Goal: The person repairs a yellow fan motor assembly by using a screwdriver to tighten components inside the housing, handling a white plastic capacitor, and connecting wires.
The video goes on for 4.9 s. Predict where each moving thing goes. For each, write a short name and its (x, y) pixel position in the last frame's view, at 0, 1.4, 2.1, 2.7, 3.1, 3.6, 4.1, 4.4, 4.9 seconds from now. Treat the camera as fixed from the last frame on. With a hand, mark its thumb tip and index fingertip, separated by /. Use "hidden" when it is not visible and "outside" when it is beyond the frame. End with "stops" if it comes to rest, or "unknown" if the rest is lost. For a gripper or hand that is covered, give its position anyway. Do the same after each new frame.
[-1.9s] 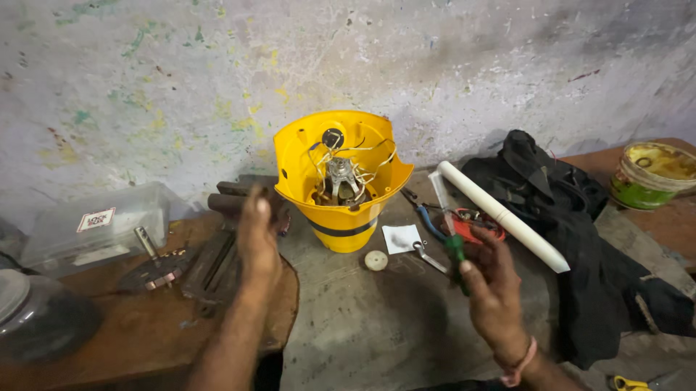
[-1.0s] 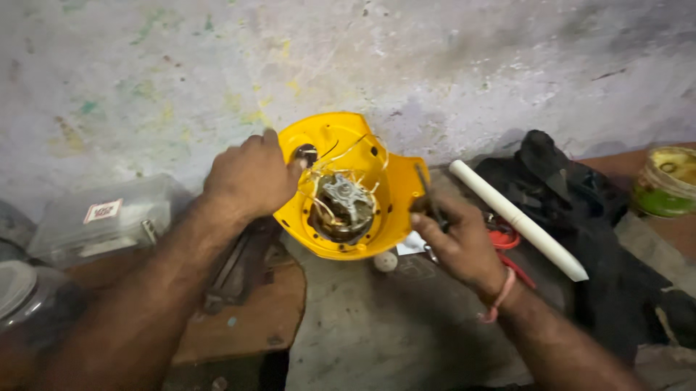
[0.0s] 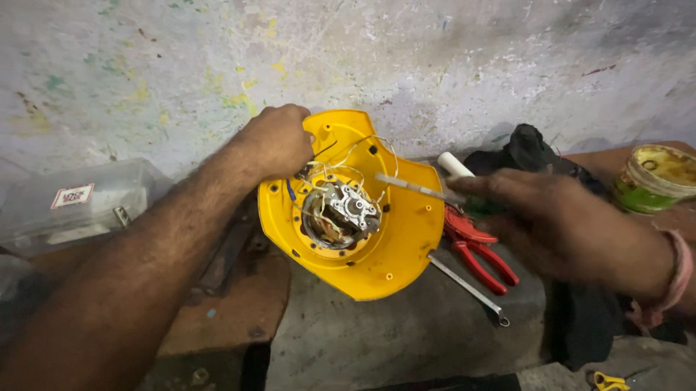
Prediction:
yellow plastic housing with motor and wires: (349, 205) (340, 202) (337, 200) (336, 197) (338, 195) (338, 196) (339, 197) (340, 199) (336, 205)
green-handled screwdriver: (457, 200) (417, 207) hidden hidden hidden hidden hidden (408, 202) hidden
right hand: (485, 232)/(452, 179) (431, 219)/(431, 207) (431, 225)/(402, 213) (402, 200)/(407, 179) (414, 200)/(395, 178) (408, 206)/(408, 183) (423, 209)/(413, 188) (414, 206)/(412, 193) (373, 263)/(359, 243)

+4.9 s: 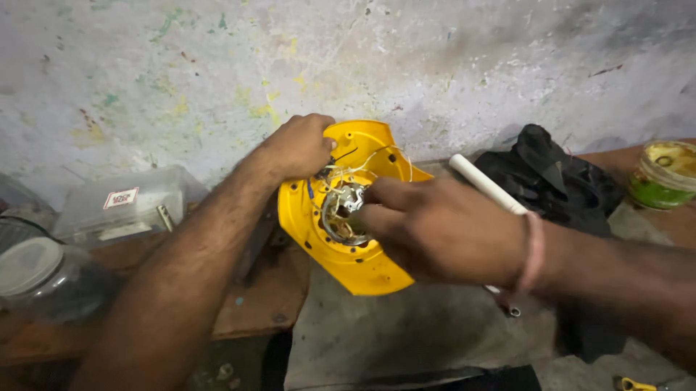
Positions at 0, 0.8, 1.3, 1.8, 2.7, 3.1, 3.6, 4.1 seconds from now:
yellow plastic housing with motor and wires: (351, 205) (357, 209) (360, 210) (359, 209) (359, 209) (363, 210) (366, 205) (362, 204)
right hand: (386, 245)/(374, 226) (346, 226)/(338, 207) (341, 236)/(321, 213) (321, 213)/(311, 192) (338, 211)/(343, 202) (339, 232)/(334, 214) (328, 220)/(324, 209) (331, 208)/(334, 201)

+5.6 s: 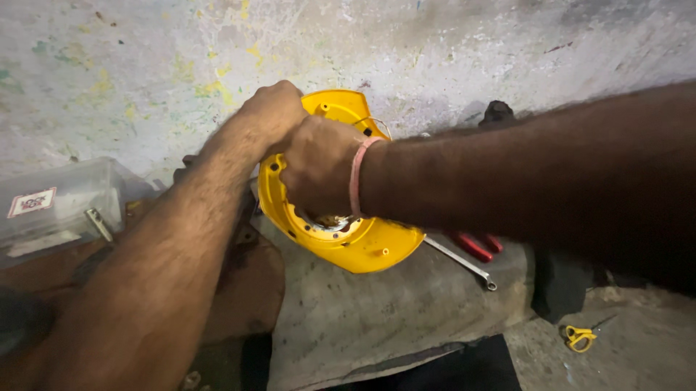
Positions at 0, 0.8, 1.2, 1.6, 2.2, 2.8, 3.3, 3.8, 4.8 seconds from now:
yellow plastic housing with motor and wires: (339, 185) (353, 190) (358, 220) (347, 186) (345, 175) (346, 183) (341, 179) stops
green-handled screwdriver: hidden (461, 209) (446, 203) (424, 152) (426, 184) (410, 209) (379, 210) (345, 161) (345, 162)
left hand: (310, 121)/(299, 112) (310, 127)/(306, 118) (305, 159)/(303, 151) (286, 167)/(286, 150) (310, 182)/(289, 146) (280, 145)/(295, 135) (272, 170)/(281, 146) (273, 165)/(282, 144) (276, 164)/(282, 145)
right hand: (313, 198)/(320, 187) (429, 221)/(416, 222) (412, 237)/(408, 212) (394, 179)/(399, 150) (416, 185)/(426, 189) (417, 232)/(424, 212) (396, 247)/(399, 226) (348, 179)/(351, 168) (349, 184)/(353, 174)

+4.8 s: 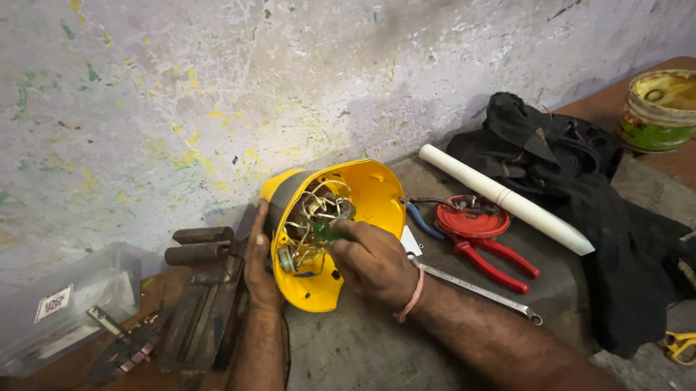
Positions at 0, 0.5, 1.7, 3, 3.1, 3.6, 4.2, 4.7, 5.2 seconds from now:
left hand: (257, 236)/(265, 206) (258, 236)/(266, 205) (263, 239)/(264, 207) (293, 182)/(305, 172) (293, 183)/(306, 172) (289, 183)/(303, 172) (293, 176)/(308, 168) (298, 179)/(310, 171) (294, 174)/(296, 168)
right hand: (333, 253)/(334, 245) (332, 253)/(336, 243) (336, 262)/(319, 232) (307, 243)/(320, 228) (316, 242)/(329, 218) (321, 247)/(316, 231) (319, 228)/(332, 223) (326, 232)/(336, 232) (318, 231)/(328, 224)

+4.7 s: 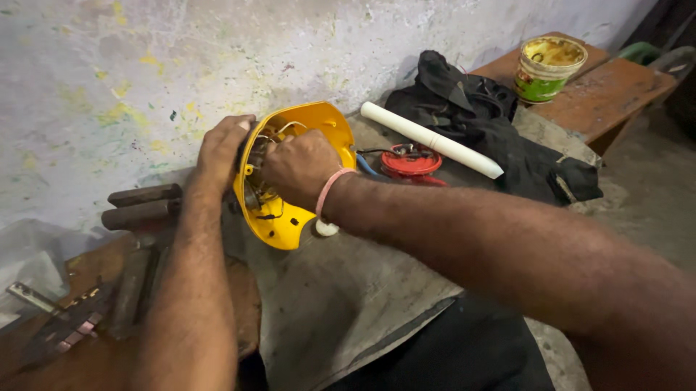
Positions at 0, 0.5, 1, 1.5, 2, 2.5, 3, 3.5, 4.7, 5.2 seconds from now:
yellow plastic housing with motor and wires: (293, 172) (287, 171) (289, 176) (274, 173) (281, 181) (277, 182) (277, 181) (277, 183) (270, 179) (274, 176)
green-handled screwdriver: hidden hidden (342, 198) (322, 190) (327, 183) (325, 185) (316, 180) (314, 180) (309, 180) (307, 183)
left hand: (244, 125)/(255, 120) (239, 120)/(239, 117) (238, 138)/(229, 132) (211, 152)/(201, 149) (219, 176)/(212, 168) (212, 183)/(207, 175) (219, 181)/(207, 170) (224, 180)/(212, 175) (225, 177)/(210, 170) (219, 111)/(213, 122)
right hand: (281, 171)/(291, 171) (274, 167)/(283, 162) (350, 214)/(347, 202) (330, 209)/(323, 192) (336, 208)/(329, 186) (336, 210)/(328, 192) (326, 196)/(326, 184) (326, 186)/(329, 183) (309, 187)/(326, 185) (320, 200)/(322, 183)

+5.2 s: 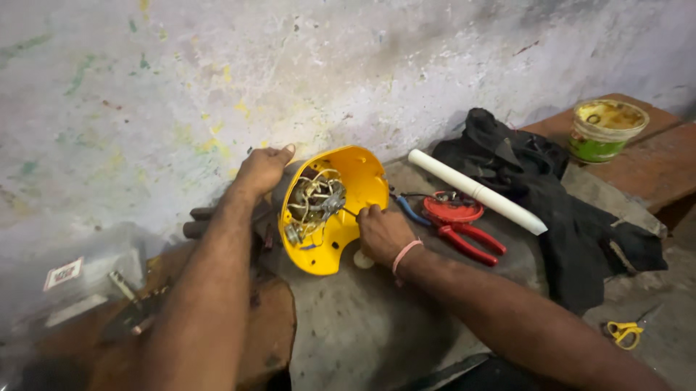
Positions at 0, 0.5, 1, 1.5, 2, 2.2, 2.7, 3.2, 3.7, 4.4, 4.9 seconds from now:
green-handled screwdriver: (357, 217) (360, 212) (358, 211) (358, 211) (361, 214) (360, 213) (360, 216) (361, 211) (358, 214) (358, 213) (385, 235)
left hand: (294, 148)/(287, 157) (298, 156)/(304, 163) (299, 155)/(307, 161) (300, 155)/(308, 160) (300, 157)/(308, 162) (299, 157)/(308, 162) (296, 158)/(303, 167) (297, 159)/(305, 163) (297, 156)/(303, 164) (299, 160)/(303, 162) (261, 181)/(260, 178)
right hand: (366, 234)/(370, 220) (362, 223)/(374, 218) (360, 221)/(373, 215) (358, 220)/(372, 219) (360, 222)/(372, 225) (356, 221)/(371, 225) (367, 225)/(373, 219) (362, 219)/(374, 215) (362, 223)/(367, 226) (358, 222)/(368, 225) (390, 251)/(401, 246)

